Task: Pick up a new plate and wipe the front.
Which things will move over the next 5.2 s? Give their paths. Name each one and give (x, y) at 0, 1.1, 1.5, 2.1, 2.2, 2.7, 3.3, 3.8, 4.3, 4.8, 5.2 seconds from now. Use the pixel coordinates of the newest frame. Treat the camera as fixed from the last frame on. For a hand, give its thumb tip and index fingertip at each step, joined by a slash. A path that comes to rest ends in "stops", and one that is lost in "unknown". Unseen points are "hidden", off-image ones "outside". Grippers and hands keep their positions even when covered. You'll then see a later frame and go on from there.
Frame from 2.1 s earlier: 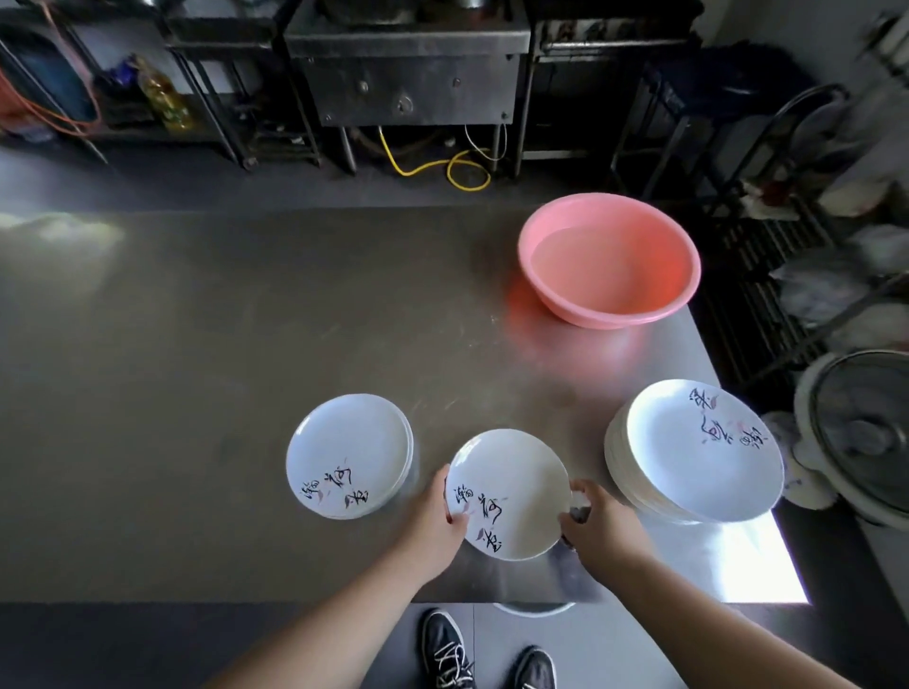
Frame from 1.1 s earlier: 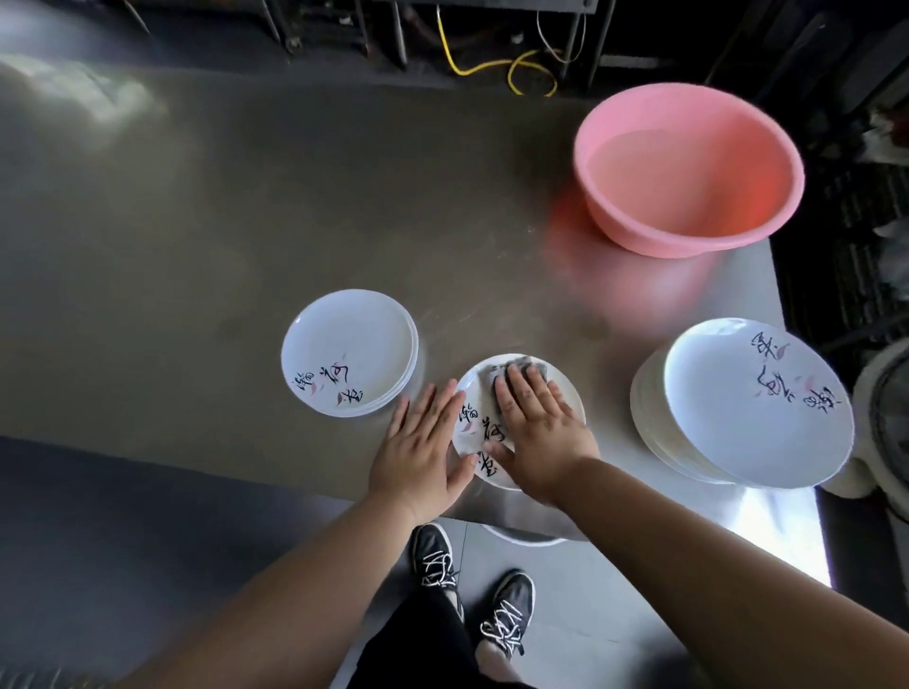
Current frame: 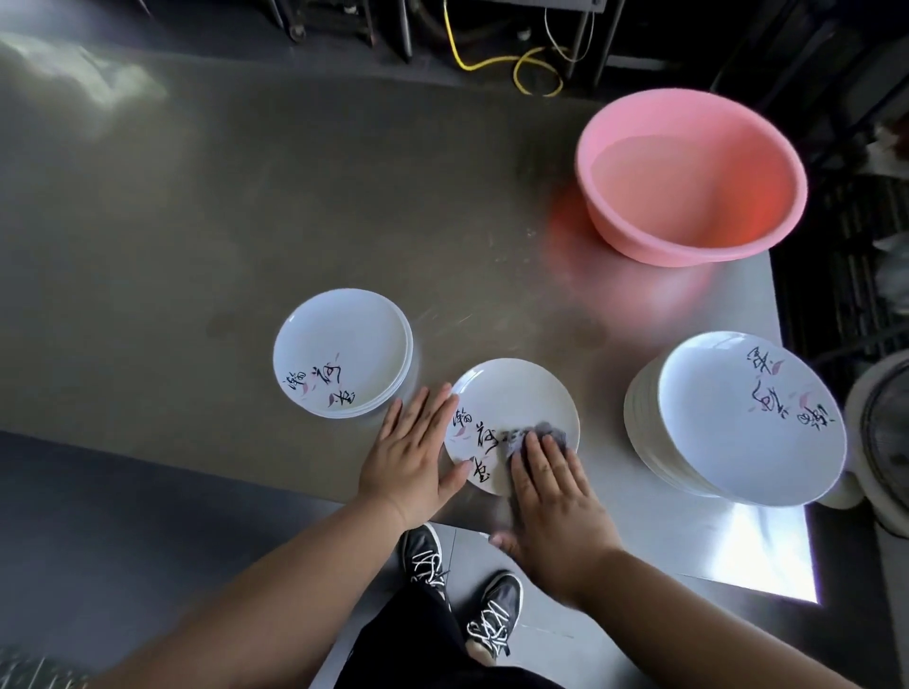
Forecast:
gray wiping cloth: (535, 439) (509, 373) (538, 374) (538, 377) (541, 380) (557, 391) (558, 454) (561, 455) (558, 455) (557, 461) (558, 444)
left hand: (463, 459)/(448, 395) (455, 459)/(444, 394) (457, 460)/(453, 399) (461, 458)/(454, 401) (461, 459)/(453, 400) (469, 465)/(455, 411) (486, 484)/(457, 437) (479, 493)/(486, 485) (503, 507)/(502, 485) (489, 487)/(491, 469) (491, 494)/(495, 471)
right hand: (488, 534)/(523, 464) (483, 452)/(499, 380) (500, 441)/(527, 374) (506, 445)/(531, 377) (511, 444)/(535, 379) (521, 453)/(551, 387) (510, 524)/(550, 451) (517, 522)/(545, 457) (517, 527)/(546, 457) (510, 531)/(544, 463) (536, 495)/(550, 457)

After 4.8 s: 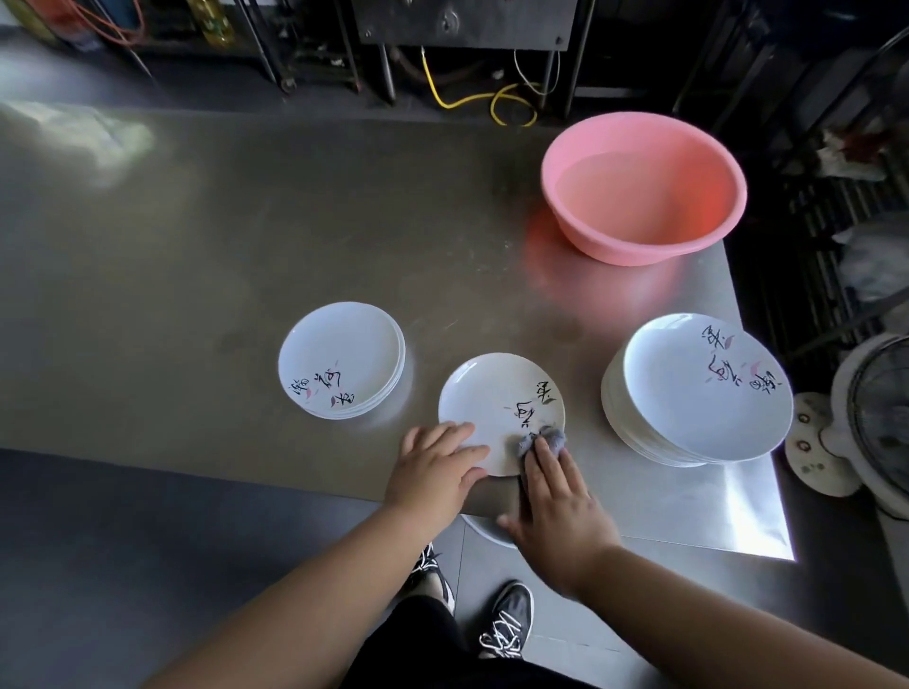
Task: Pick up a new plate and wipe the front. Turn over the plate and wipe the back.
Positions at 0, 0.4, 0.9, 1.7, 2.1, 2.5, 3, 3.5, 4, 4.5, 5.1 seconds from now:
white plate with calligraphy: (501, 415) (497, 411) (497, 411) (496, 347) (476, 244) (483, 114) (475, 42) (460, 34) (453, 20) (458, 19) (472, 43)
gray wiping cloth: (541, 443) (543, 431) (543, 480) (547, 375) (583, 245) (639, 20) outside outside outside outside outside
left hand: (481, 472)/(483, 457) (484, 480)/(486, 458) (463, 437)/(451, 398) (449, 314)/(437, 349) (411, 232)/(434, 203) (396, 99)/(423, 59) (390, 41)/outside (368, 31)/outside (353, 16)/outside outside outside
right hand: (501, 509)/(531, 448) (526, 479)/(537, 443) (530, 430)/(562, 449) (590, 317)/(548, 374) (552, 233)/(557, 224) outside (414, 118)/outside (384, 168)/(436, 19) (416, 98)/outside outside outside

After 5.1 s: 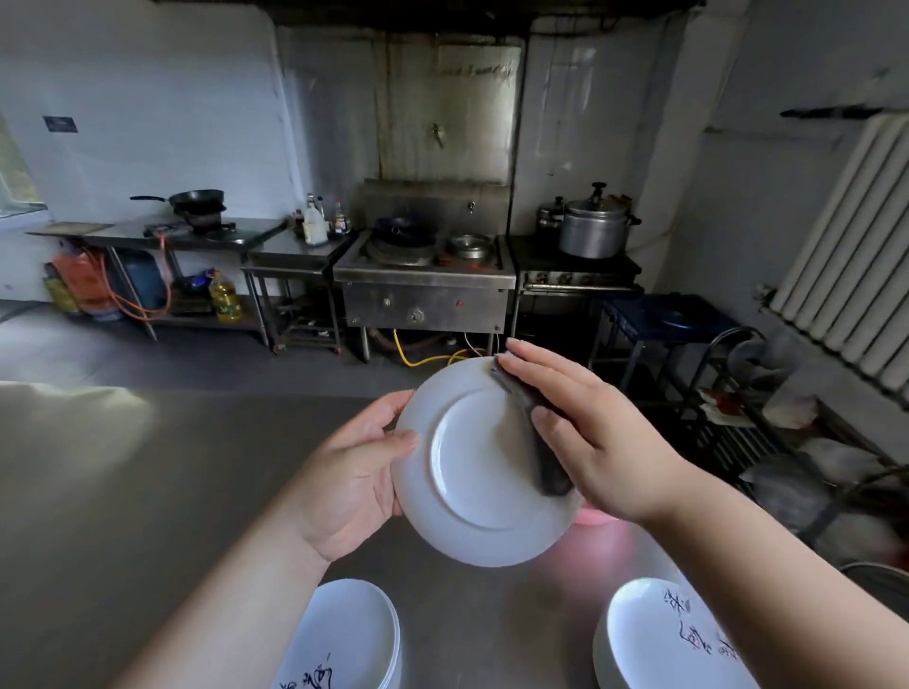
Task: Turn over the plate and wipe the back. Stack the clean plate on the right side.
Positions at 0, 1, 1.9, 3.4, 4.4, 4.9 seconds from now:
white plate with calligraphy: (490, 460) (496, 388) (483, 404) (492, 432) (696, 595) (690, 663)
gray wiping cloth: (541, 433) (572, 389) (557, 388) (539, 413) (802, 646) (775, 652)
left hand: (417, 433)/(442, 398) (454, 409)/(445, 360) (441, 406)/(453, 369) (481, 444)/(470, 405) (612, 543)/(650, 561) (635, 640)/(660, 623)
right hand: (543, 407)/(509, 354) (556, 384)/(581, 338) (550, 387)/(569, 337) (552, 429)/(546, 397) (799, 558)/(762, 639) (765, 657)/(751, 641)

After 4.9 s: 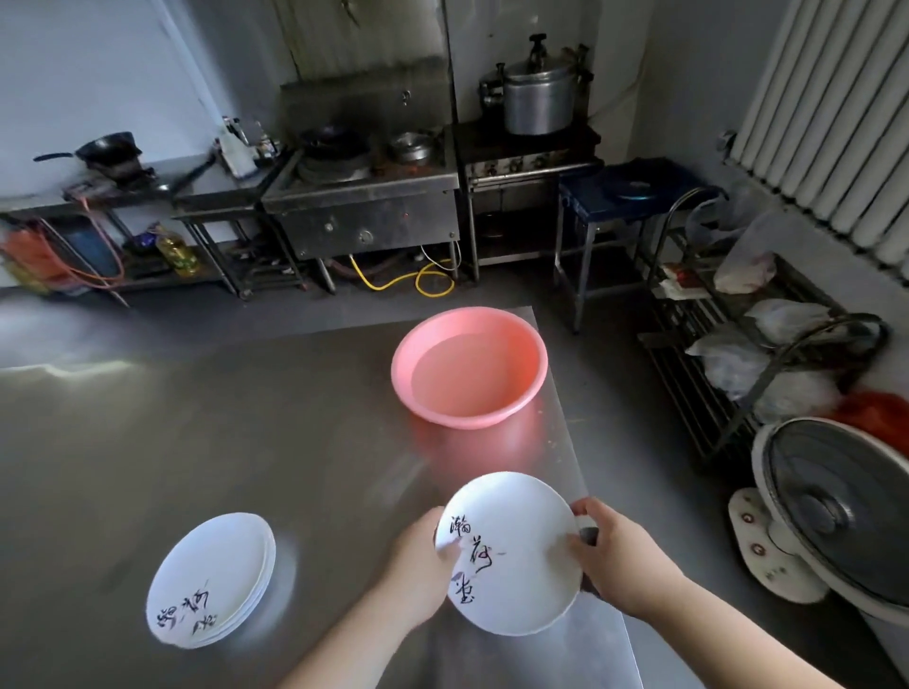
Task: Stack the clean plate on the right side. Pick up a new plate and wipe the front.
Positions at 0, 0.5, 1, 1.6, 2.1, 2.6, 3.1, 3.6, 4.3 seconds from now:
white plate with calligraphy: (209, 578) (209, 578) (209, 578) (240, 575) (246, 578) (303, 572) (383, 612) (376, 609) (384, 605)
gray wiping cloth: (585, 534) (576, 533) (521, 509) (279, 554) (275, 557) (339, 574) (426, 616) (388, 581) (340, 612)
left hand: (453, 541)/(474, 524) (456, 536)/(444, 532) (416, 535)/(406, 506) (168, 594)/(158, 581) (165, 601)/(167, 577) (221, 593)/(227, 553) (311, 631)/(323, 589) (320, 646)/(317, 587) (327, 656)/(313, 589)
right hand: (574, 540)/(565, 527) (571, 530)/(568, 522) (500, 508)/(517, 500) (265, 558)/(289, 557) (265, 568)/(271, 553) (332, 572)/(330, 561) (416, 621)/(418, 614) (379, 589)/(385, 561) outside/(330, 635)

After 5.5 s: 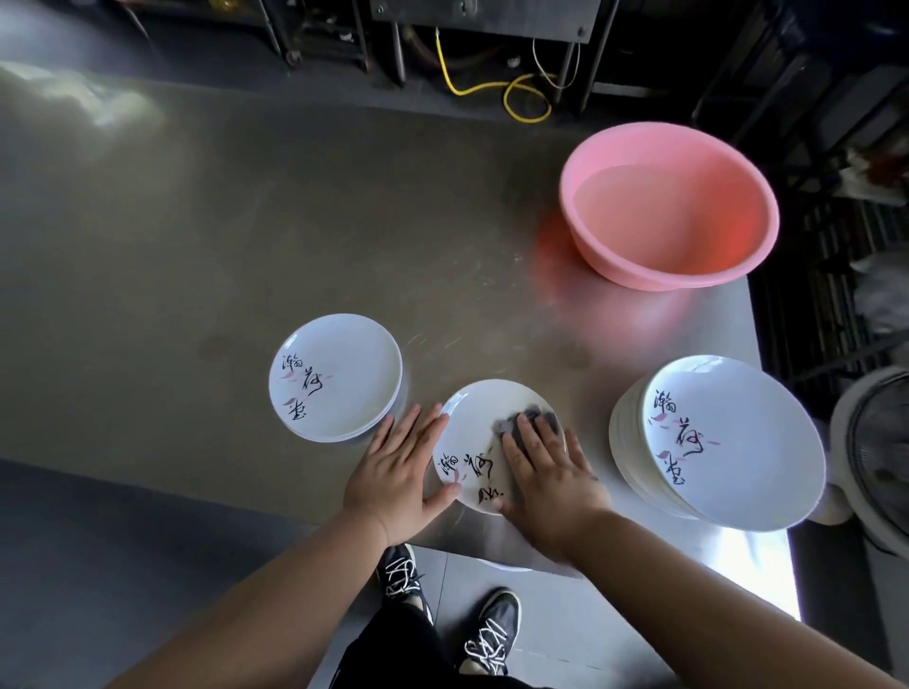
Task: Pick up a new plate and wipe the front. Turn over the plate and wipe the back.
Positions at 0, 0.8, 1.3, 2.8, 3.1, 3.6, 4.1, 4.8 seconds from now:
white plate with calligraphy: (497, 446) (496, 441) (492, 454) (486, 444) (487, 463) (497, 450) (500, 457) (502, 438)
gray wiping cloth: (528, 425) (544, 441) (544, 447) (543, 420) (547, 477) (552, 457) (553, 477) (557, 418)
left hand: (453, 481)/(438, 414) (454, 478)/(438, 412) (461, 513)/(434, 466) (464, 519)/(469, 486) (500, 537)/(490, 498) (471, 512)/(464, 465) (508, 529)/(482, 495) (474, 491)/(469, 479)
right hand: (492, 496)/(510, 424) (501, 497)/(536, 442) (503, 499)/(530, 443) (512, 471)/(530, 418) (502, 538)/(528, 471) (507, 518)/(533, 458) (513, 534)/(532, 474) (534, 468)/(545, 419)

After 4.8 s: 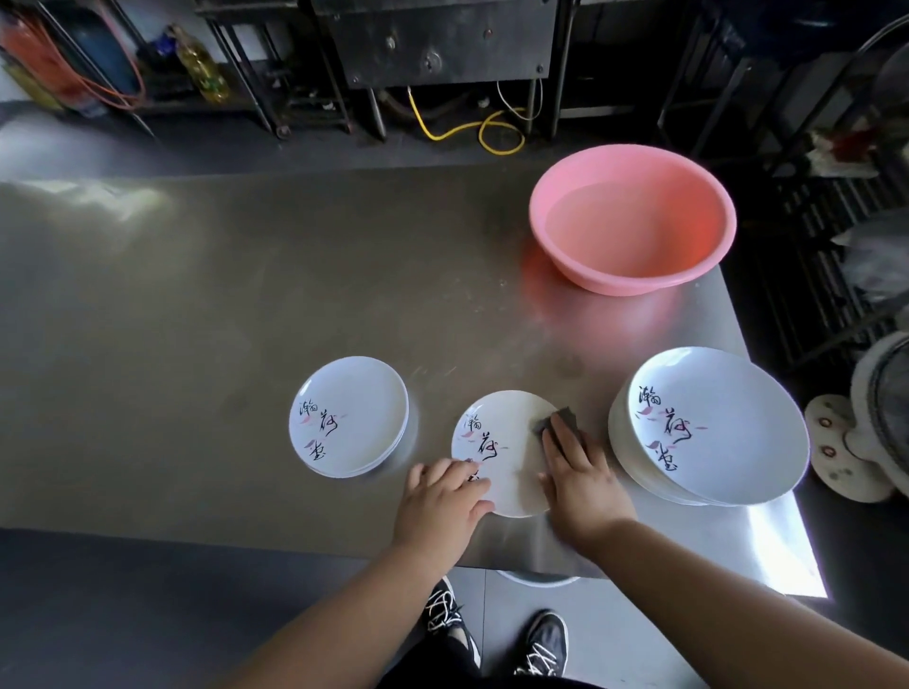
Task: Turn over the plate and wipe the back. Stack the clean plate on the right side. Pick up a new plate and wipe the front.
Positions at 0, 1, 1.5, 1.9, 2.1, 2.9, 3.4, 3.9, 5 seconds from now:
white plate with calligraphy: (511, 453) (514, 452) (618, 403) (706, 415) stops
white plate with calligraphy: (348, 415) (348, 415) (348, 415) (348, 415) (348, 415) (348, 415) (358, 416) (358, 417) (497, 469)
gray wiping cloth: (558, 426) (563, 496) (699, 450) (805, 463) (803, 468) (751, 388) (443, 401) (406, 404) (563, 477)
left hand: (489, 506)/(483, 496) (455, 432)/(443, 438) (530, 377)/(531, 390) (636, 390)/(636, 393) (637, 400)/(641, 393) (581, 383)/(556, 374) (314, 409)/(300, 403) (303, 416)/(297, 409) (441, 484)/(448, 449)
right hand: (543, 476)/(547, 429) (559, 446)/(577, 463) (711, 406)/(711, 448) (818, 413)/(835, 454) (817, 427)/(814, 458) (750, 375)/(745, 365) (429, 394)/(447, 391) (401, 402)/(410, 402) (549, 475)/(564, 480)

